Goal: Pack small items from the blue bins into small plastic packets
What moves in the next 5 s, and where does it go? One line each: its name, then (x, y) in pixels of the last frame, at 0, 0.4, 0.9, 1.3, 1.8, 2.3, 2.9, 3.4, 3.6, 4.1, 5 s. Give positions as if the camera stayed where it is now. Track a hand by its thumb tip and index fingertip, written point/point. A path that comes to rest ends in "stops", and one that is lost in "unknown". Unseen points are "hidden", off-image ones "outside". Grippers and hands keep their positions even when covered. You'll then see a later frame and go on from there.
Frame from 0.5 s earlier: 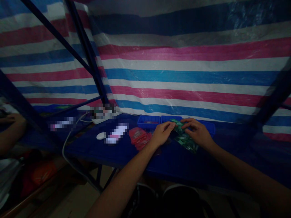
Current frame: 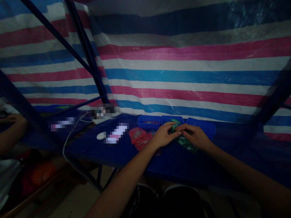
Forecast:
small green plastic packet: (176, 128) (176, 127) (177, 127) (175, 128) (176, 127) (178, 126) (176, 128) (177, 126) (180, 123) (188, 116) hidden
left hand: (181, 133)/(180, 129) (177, 131)/(177, 126) (172, 131)/(177, 131) (180, 135)/(177, 132) (176, 132)/(177, 127) (176, 132)/(177, 129) (177, 132)/(178, 135) (174, 125)/(175, 126) (177, 129)/(177, 130) (181, 143)/(182, 136) (182, 144)/(182, 138)
right hand: (182, 132)/(178, 132) (180, 131)/(180, 125) (185, 129)/(182, 130) (182, 132)/(180, 134) (181, 131)/(180, 125) (185, 129)/(181, 129) (180, 130)/(179, 124) (183, 127)/(182, 125) (187, 123)/(186, 121) (194, 117)/(191, 115) (179, 128)/(176, 122)

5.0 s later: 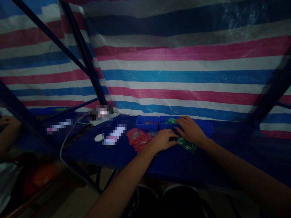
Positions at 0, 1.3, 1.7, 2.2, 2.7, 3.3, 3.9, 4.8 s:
left hand: (180, 144)/(180, 138) (174, 128)/(174, 121) (178, 131)/(177, 128) (174, 129)/(175, 125) (176, 128)/(175, 126) (174, 130)/(175, 124) (176, 130)/(177, 125) (168, 128)/(175, 127)
right hand: (177, 128)/(174, 122) (177, 130)/(177, 124) (179, 128)/(180, 125) (178, 129)/(178, 122) (181, 125)/(183, 124) (178, 130)/(178, 123) (179, 127)/(177, 128) (181, 129)/(179, 128)

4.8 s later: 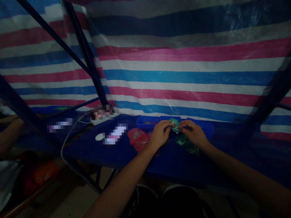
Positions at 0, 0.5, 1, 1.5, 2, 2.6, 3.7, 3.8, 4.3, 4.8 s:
small green plastic packet: (175, 127) (172, 129) (174, 129) (174, 128) (180, 117) hidden hidden hidden hidden hidden
left hand: (169, 128)/(175, 127) (178, 135)/(173, 133) (173, 132)/(175, 132) (171, 129)/(171, 125) (181, 142)/(179, 134) (180, 138)/(176, 137) (175, 131)/(174, 123) stops
right hand: (182, 129)/(180, 129) (180, 131)/(176, 131) (177, 132)/(175, 127) (178, 131)/(176, 128) (183, 120)/(179, 116) (177, 128)/(172, 122) (179, 129)/(178, 127) (179, 129)/(179, 126) stops

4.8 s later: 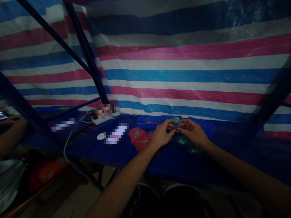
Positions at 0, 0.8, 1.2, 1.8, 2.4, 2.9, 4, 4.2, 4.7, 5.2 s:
small clear plastic packet: (176, 125) (178, 126) (176, 127) (176, 127) (176, 127) (177, 124) (178, 123) (181, 121) (185, 119) (191, 114)
left hand: (176, 131)/(176, 123) (177, 130)/(176, 125) (177, 129)/(177, 130) (175, 129)/(177, 126) (174, 129)/(174, 127) (176, 127)/(175, 122) (173, 131)/(177, 131) (175, 135)/(177, 133) (177, 137)/(176, 135) (177, 139)/(178, 137)
right hand: (179, 130)/(180, 124) (181, 126)/(183, 122) (180, 128)/(180, 123) (179, 130)/(179, 124) (179, 128)/(179, 123) (182, 126)/(182, 123) (184, 126)/(179, 123) (186, 125)/(181, 122) (192, 122)/(185, 119) (196, 119)/(190, 111)

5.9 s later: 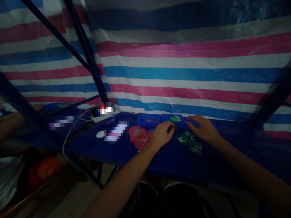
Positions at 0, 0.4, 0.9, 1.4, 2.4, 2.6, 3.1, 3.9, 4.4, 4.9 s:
left hand: (174, 129)/(176, 128) (177, 128)/(178, 124) (176, 130)/(176, 126) (177, 129)/(175, 124) (175, 132)/(178, 130) (175, 131)/(176, 127) (177, 128)/(176, 123) (175, 132)/(177, 125) (177, 131)/(176, 125) (173, 124)/(174, 121)
right hand: (187, 124)/(185, 121) (179, 130)/(178, 126) (179, 130)/(177, 127) (179, 130)/(178, 128) (181, 128)/(178, 124) (180, 129)/(178, 126) (180, 128)/(180, 125) (179, 132)/(178, 127) stops

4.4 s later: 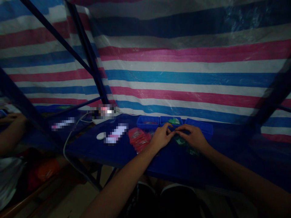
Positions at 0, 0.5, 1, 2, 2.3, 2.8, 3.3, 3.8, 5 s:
small clear packet with blue item: (174, 130) (172, 128) (175, 127) (175, 129) (175, 129) (185, 122) hidden hidden hidden
small clear plastic packet: hidden hidden hidden hidden hidden hidden (168, 141) (169, 140) (175, 126)
left hand: (175, 132)/(174, 127) (172, 126)/(173, 124) (175, 130)/(174, 125) (175, 132)/(174, 127) (175, 132)/(173, 128) (175, 130)/(175, 125) (165, 121)/(167, 117) (167, 122)/(169, 118) (176, 130)/(174, 123)
right hand: (178, 132)/(176, 130) (177, 134)/(175, 131) (179, 130)/(179, 125) (178, 131)/(176, 128) (178, 132)/(176, 128) (190, 123)/(187, 120) (177, 138)/(173, 134) (174, 144)/(169, 142) (180, 129)/(180, 125)

